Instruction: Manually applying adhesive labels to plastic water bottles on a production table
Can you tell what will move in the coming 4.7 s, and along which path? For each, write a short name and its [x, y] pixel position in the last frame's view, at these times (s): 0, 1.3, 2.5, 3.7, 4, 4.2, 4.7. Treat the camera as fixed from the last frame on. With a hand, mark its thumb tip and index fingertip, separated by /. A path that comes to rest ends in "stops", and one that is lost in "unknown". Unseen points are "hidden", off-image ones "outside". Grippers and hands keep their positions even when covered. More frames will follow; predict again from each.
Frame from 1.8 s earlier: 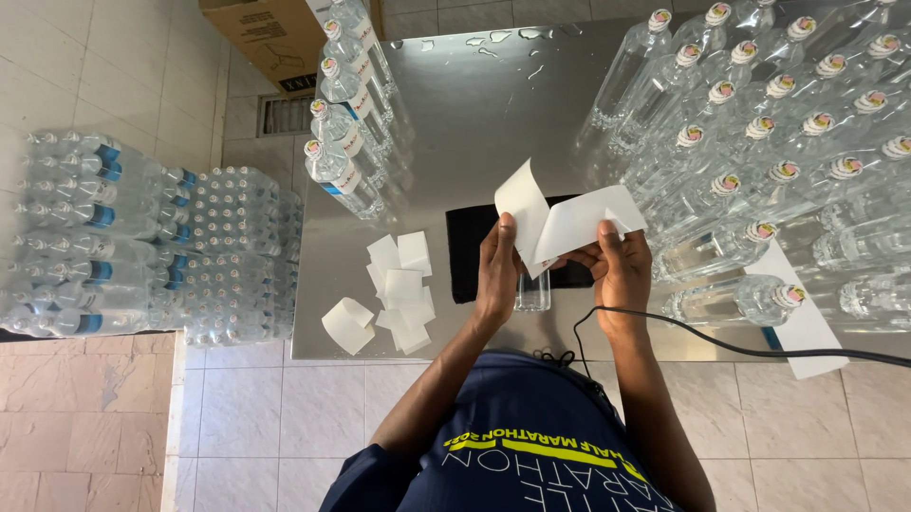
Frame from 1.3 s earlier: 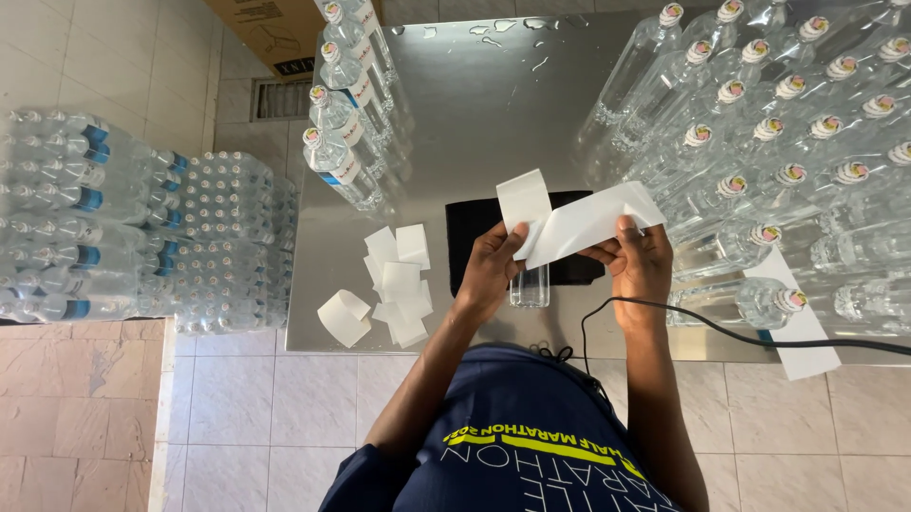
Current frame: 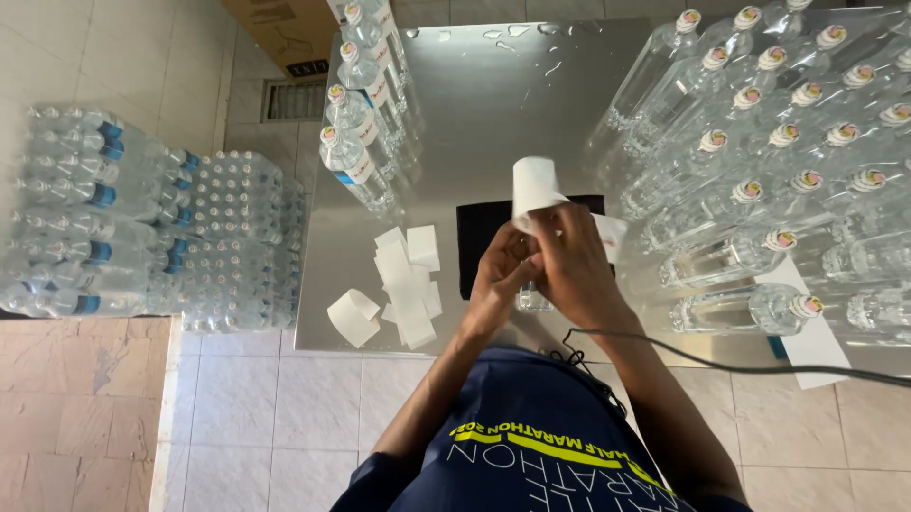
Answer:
clear plastic water bottle: [532, 293] [532, 293] [532, 293] [542, 189] [543, 167] [538, 189] [574, 351]
printed adhesive label: [558, 206] [554, 220] [544, 222] [534, 207] [530, 188] [522, 204] [533, 254]
left hand: [543, 255]/[538, 216] [524, 256]/[521, 238] [527, 217]/[500, 228] [509, 181]/[515, 200] [490, 148]/[517, 160] [482, 169]/[499, 174] [484, 198]/[489, 223]
right hand: [538, 253]/[528, 211] [570, 222]/[572, 224] [568, 214]/[578, 221] [544, 203]/[570, 201] [553, 200]/[653, 163] [505, 257]/[537, 221] [503, 299]/[587, 267]

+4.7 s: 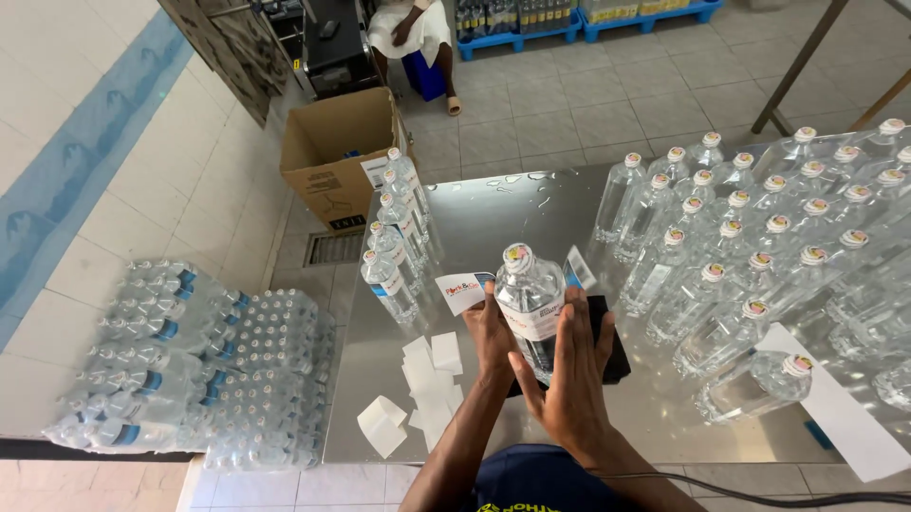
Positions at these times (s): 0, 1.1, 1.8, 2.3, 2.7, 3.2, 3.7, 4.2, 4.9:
clear plastic water bottle: [532, 306] [507, 348] [527, 340] [487, 397] [476, 411] [460, 379] [349, 344] [381, 313] [385, 313]
printed adhesive label: [532, 319] [519, 357] [552, 334] [522, 368] [509, 366] [478, 371] [357, 344] [381, 321] [384, 314]
white label backing strip: [423, 381] [423, 381] [423, 381] [423, 381] [423, 381] [423, 381] [423, 381] [423, 381] [408, 403]
left hand: [490, 282]/[497, 304] [468, 333]/[496, 313] [498, 386]/[486, 301] [477, 472]/[448, 299] [437, 499]/[449, 309] [478, 442]/[464, 330] [382, 345]/[332, 342] [414, 324]/[370, 314] [439, 395]/[418, 376]
right hand: [510, 354]/[568, 310] [513, 399]/[544, 319] [531, 387]/[558, 319] [517, 426]/[516, 355] [503, 454]/[487, 385] [493, 439]/[469, 384] [528, 383]/[525, 360] [521, 378]/[522, 359] [424, 373]/[421, 346]

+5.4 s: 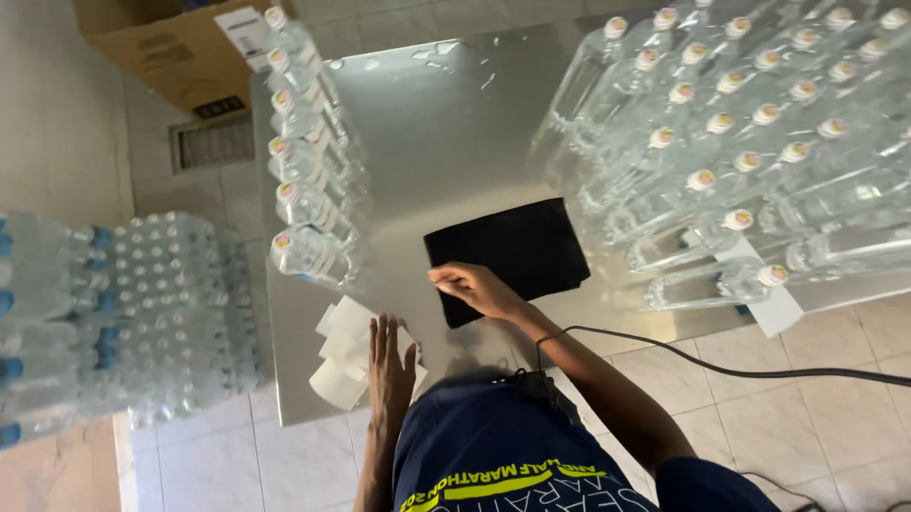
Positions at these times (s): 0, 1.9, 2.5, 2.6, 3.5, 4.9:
clear plastic water bottle: hidden [528, 270] [566, 288] stops
printed adhesive label: hidden hidden [582, 231] [575, 236] [629, 288] [557, 265]
left hand: [414, 346]/[394, 320] [540, 237]/[510, 236] [542, 231]/[525, 194] [533, 237]/[519, 205] [619, 282]/[625, 253] [410, 315]/[432, 313]

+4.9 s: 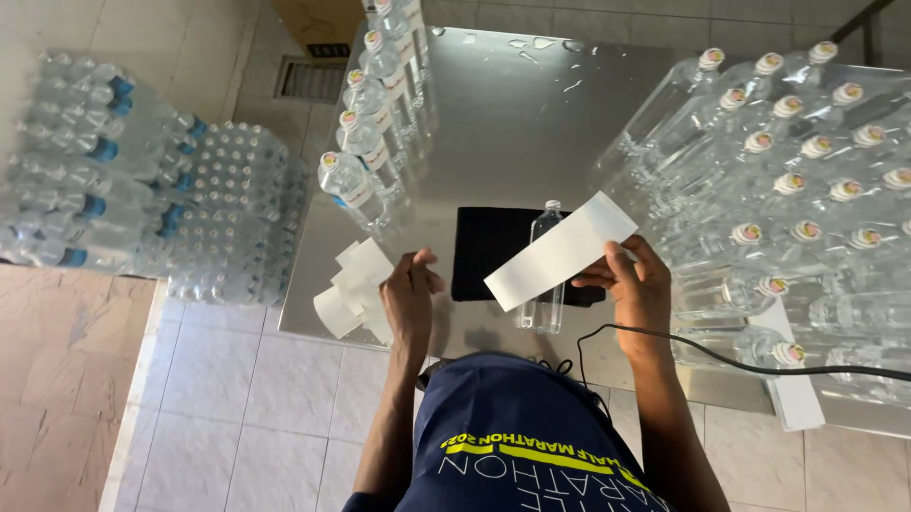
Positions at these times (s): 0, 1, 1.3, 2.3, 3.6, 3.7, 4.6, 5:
printed adhesive label: [561, 252] [595, 241] [621, 235] [622, 243] [591, 253] [596, 257] [584, 261] [653, 258]
white label backing strip: hidden [552, 249] [550, 220] [547, 240] [540, 225] [528, 226] [512, 235] [398, 266]
left hand: [414, 256]/[435, 263] [531, 247]/[541, 246] [509, 233]/[511, 235] [525, 240]/[534, 236] [538, 229]/[552, 246] [525, 221]/[546, 230] [505, 228]/[527, 229] [390, 282]/[378, 261]
right hand: [612, 246]/[606, 244] [604, 268]/[599, 259] [654, 261]/[612, 237] [626, 257]/[622, 251] [575, 262]/[572, 261] [585, 258]/[580, 255] [601, 258]/[602, 255] [650, 264]/[654, 264]

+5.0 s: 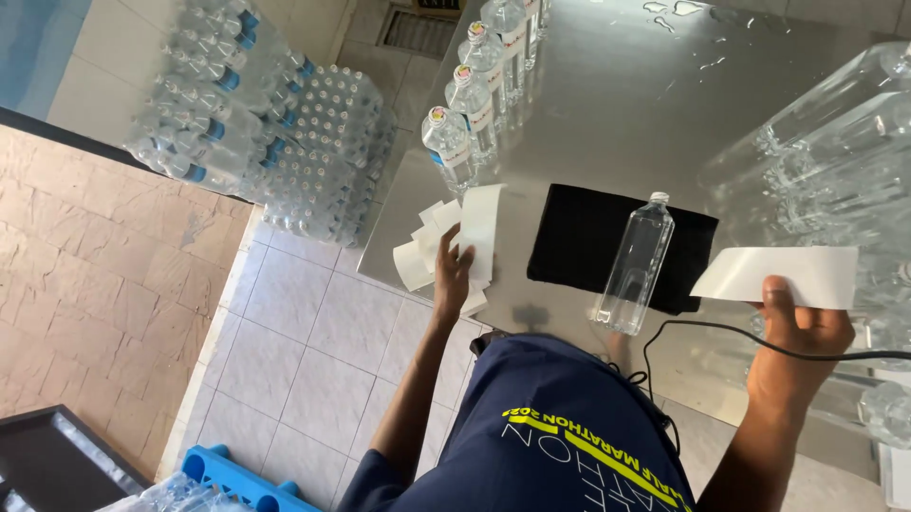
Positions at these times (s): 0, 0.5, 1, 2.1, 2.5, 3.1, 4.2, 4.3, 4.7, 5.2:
clear plastic water bottle: [636, 265] [636, 265] [636, 265] [636, 265] [636, 265] [636, 265] [640, 251] [650, 240] [658, 211] [686, 218]
printed adhesive label: [779, 276] [776, 238] [665, 234] [666, 237] [660, 233] [659, 227] [657, 217] [662, 207] [670, 185] [678, 231]
white label backing strip: [480, 232] [451, 237] stops
left hand: [470, 247]/[461, 224] [554, 258]/[557, 240] [645, 268]/[662, 231] [621, 262]/[624, 252] [634, 220]/[626, 237] [636, 215]/[626, 221] [636, 207]/[619, 234] [634, 198]/[613, 227] [634, 168]/[611, 201] [641, 189]/[618, 216]
right hand: [774, 282]/[778, 282] [711, 248]/[742, 229] [668, 269]/[677, 229] [677, 253]/[685, 250] [683, 240]/[682, 269] [684, 233]/[682, 244] [678, 227]/[689, 236] [693, 210]/[720, 216] [746, 247]/[851, 235] [625, 268]/[745, 251]

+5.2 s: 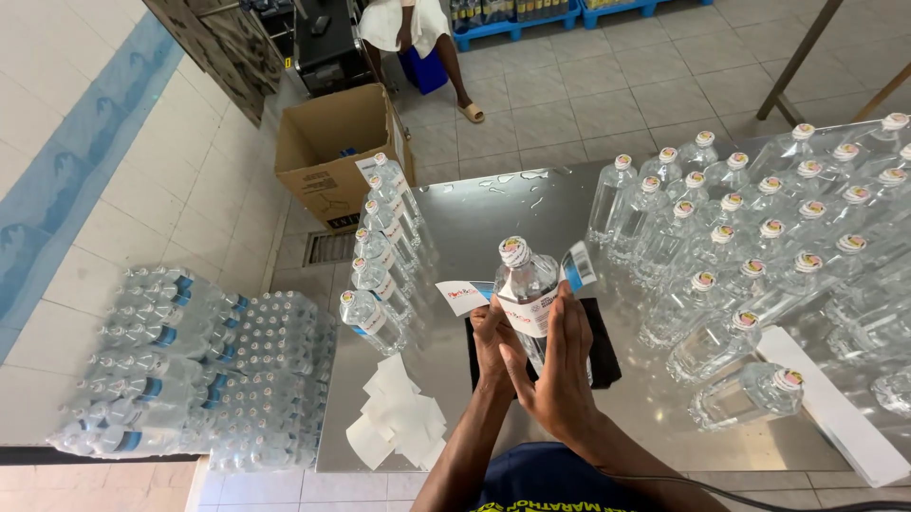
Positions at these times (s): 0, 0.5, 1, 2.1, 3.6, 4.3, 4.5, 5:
clear plastic water bottle: [532, 302] [545, 309] [539, 334] [548, 354] [502, 390] [440, 238] [428, 214] [434, 210]
printed adhesive label: [530, 311] [543, 327] [529, 354] [543, 301] hidden [443, 243] [430, 219] [435, 212]
left hand: [500, 295]/[496, 319] [510, 305]/[514, 313] [511, 329]/[508, 336] [555, 396]/[505, 308] [499, 411]/[479, 320] [458, 239]/[422, 227] [446, 221]/[408, 212] [452, 225]/[441, 237]
right hand: [504, 350]/[556, 304] [517, 341]/[587, 295] [518, 385]/[575, 281] [543, 385]/[559, 338] [498, 413]/[489, 359] [557, 319]/[568, 298] [563, 285]/[576, 266] [584, 202]/[593, 149]

